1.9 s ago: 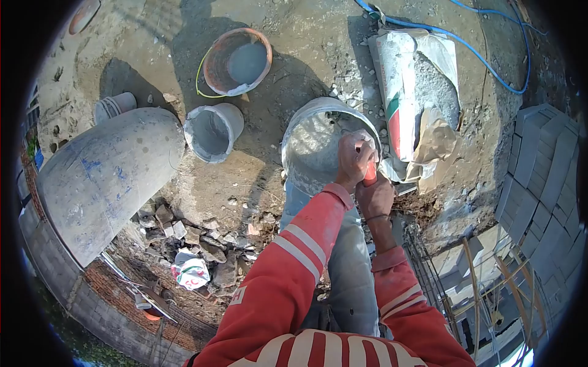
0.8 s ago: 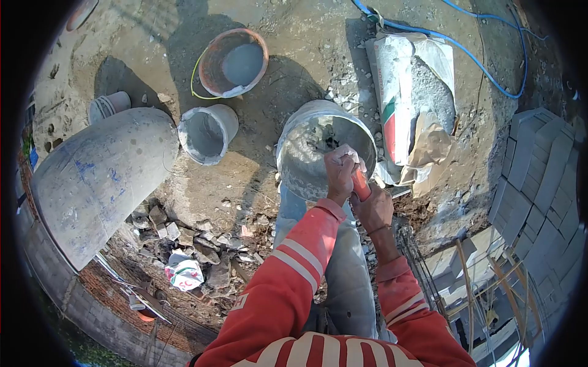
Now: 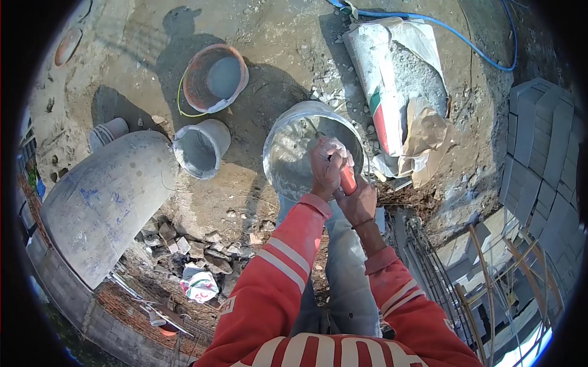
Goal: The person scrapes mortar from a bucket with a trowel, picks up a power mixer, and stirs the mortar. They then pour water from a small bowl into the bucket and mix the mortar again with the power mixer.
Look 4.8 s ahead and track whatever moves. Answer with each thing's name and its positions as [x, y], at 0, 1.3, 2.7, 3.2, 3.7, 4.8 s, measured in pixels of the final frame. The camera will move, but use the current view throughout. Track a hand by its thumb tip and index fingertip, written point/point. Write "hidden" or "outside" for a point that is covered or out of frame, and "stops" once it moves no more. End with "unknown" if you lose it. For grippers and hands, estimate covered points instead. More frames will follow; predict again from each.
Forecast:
orange power mixer: [345, 171] [350, 190] [341, 177] [340, 174] [337, 172] [331, 169]
left hand: [340, 149]/[342, 157] [351, 168]/[350, 176] [333, 156]/[338, 160] [333, 152]/[336, 158] [329, 152]/[332, 155] [325, 144]/[328, 152]
right hand: [333, 186]/[349, 181] [338, 204]/[353, 202] [337, 196]/[355, 191] [335, 193]/[354, 186] [334, 192]/[351, 187] [323, 186]/[342, 180]

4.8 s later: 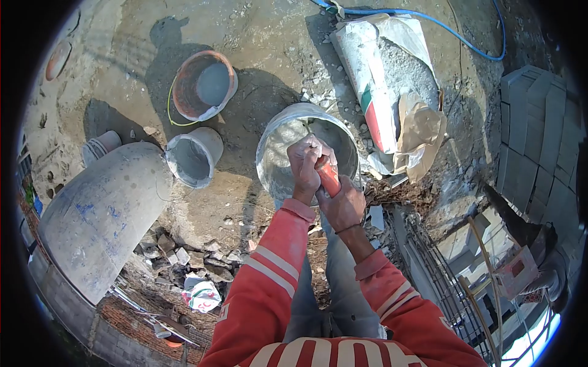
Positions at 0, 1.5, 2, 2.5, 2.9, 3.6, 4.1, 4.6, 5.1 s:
orange power mixer: [325, 171] [324, 190] [322, 191] [323, 187] [345, 175] [349, 183] [355, 179] [349, 174] [348, 181]
left hand: [317, 145]/[321, 153] [317, 164]/[320, 174] [314, 165]/[317, 173] [316, 159]/[318, 169] [340, 148]/[340, 159] [346, 157]/[345, 168] [350, 149]/[350, 161] [344, 145]/[345, 158] [344, 155]/[343, 167]
right hand: [319, 188]/[337, 181] [316, 206]/[331, 199] [315, 207]/[330, 197] [318, 204]/[335, 196] [335, 193]/[351, 186] [338, 202]/[355, 197] [341, 195]/[358, 191] [335, 191]/[352, 186] [332, 198]/[349, 193]

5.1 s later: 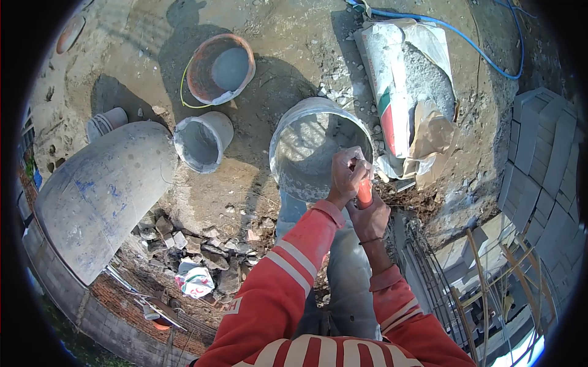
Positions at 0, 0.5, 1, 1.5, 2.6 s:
orange power mixer: [364, 183] [351, 183] [342, 184] [333, 185] [319, 183]
left hand: [365, 157]/[362, 168] [351, 157]/[349, 169] [340, 158]/[341, 170] [330, 156]/[331, 168] [317, 154]/[321, 165]
right hand: [345, 198]/[362, 194] [335, 199]/[352, 194] [328, 202]/[345, 197] [320, 201]/[337, 196] [307, 201]/[328, 193]

